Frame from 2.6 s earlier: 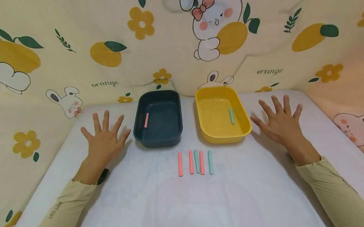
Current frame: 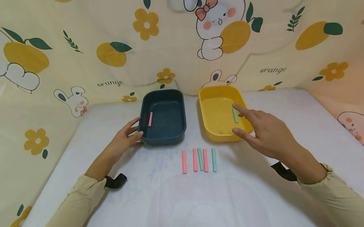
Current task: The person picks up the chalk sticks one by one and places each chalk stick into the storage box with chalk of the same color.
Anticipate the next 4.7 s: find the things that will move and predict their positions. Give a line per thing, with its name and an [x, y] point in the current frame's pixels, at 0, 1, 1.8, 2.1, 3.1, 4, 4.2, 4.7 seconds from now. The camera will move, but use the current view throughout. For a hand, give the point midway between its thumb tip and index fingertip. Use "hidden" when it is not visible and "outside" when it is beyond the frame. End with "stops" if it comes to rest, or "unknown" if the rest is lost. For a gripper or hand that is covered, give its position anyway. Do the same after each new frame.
pink chalk stick: [205, 160] [205, 160] [205, 160] [205, 160] [203, 156] [189, 140] [183, 137] [180, 131]
right hand: [237, 119] [213, 153] [209, 161] [208, 161] [207, 156] [193, 141] [187, 137] [183, 132]

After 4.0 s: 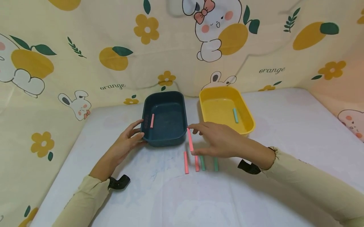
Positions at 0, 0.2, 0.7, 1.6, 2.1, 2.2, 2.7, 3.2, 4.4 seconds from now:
pink chalk stick: [190, 140] [184, 137] [181, 131] [169, 120] [163, 119] [161, 119] [159, 119] [157, 120] [157, 121]
right hand: [194, 141] [188, 137] [184, 132] [173, 120] [166, 119] [165, 120] [161, 119] stops

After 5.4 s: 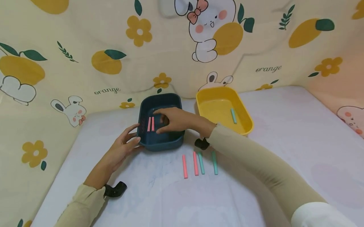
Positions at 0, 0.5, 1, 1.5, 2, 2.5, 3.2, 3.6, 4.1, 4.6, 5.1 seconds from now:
pink chalk stick: [196, 164] [196, 164] [196, 164] [196, 164] [196, 164] [195, 164] [191, 158] [190, 154] [188, 151] [185, 144] [178, 138]
right hand: [158, 123] [177, 130] [192, 145] [196, 158] [197, 165] [197, 165] [192, 157] [191, 153] [189, 150] [186, 144] [179, 138]

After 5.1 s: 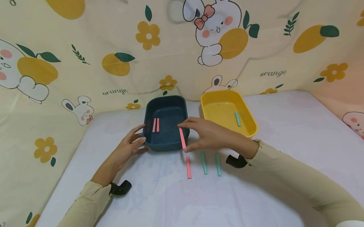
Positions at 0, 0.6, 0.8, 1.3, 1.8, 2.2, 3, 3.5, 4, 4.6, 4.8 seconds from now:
pink chalk stick: [183, 139] [179, 134] [176, 131] [172, 128] [168, 127] [165, 126] [162, 124] stops
right hand: [184, 139] [180, 134] [178, 132] [173, 128] [170, 127] [167, 126] [164, 123] stops

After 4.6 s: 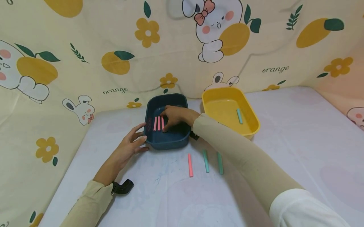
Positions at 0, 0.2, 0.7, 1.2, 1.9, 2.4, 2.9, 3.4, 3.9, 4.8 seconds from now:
right hand: [164, 123] [164, 123] [165, 122] [168, 121] [164, 120] [171, 128] [180, 138] [189, 148] [192, 152] [191, 164]

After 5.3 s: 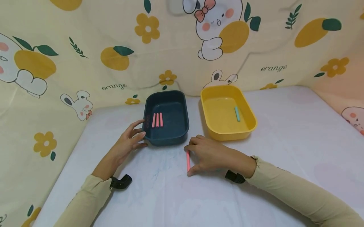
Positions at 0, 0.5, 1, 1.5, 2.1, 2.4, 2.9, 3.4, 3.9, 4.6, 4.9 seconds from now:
pink chalk stick: [188, 161] [188, 161] [187, 161] [186, 160] [185, 158] [181, 153] [178, 145] [174, 144] [170, 138] [164, 127] [164, 123]
right hand: [190, 162] [191, 162] [190, 162] [188, 161] [186, 158] [184, 154] [180, 146] [176, 144] [173, 137] [167, 127] [166, 123]

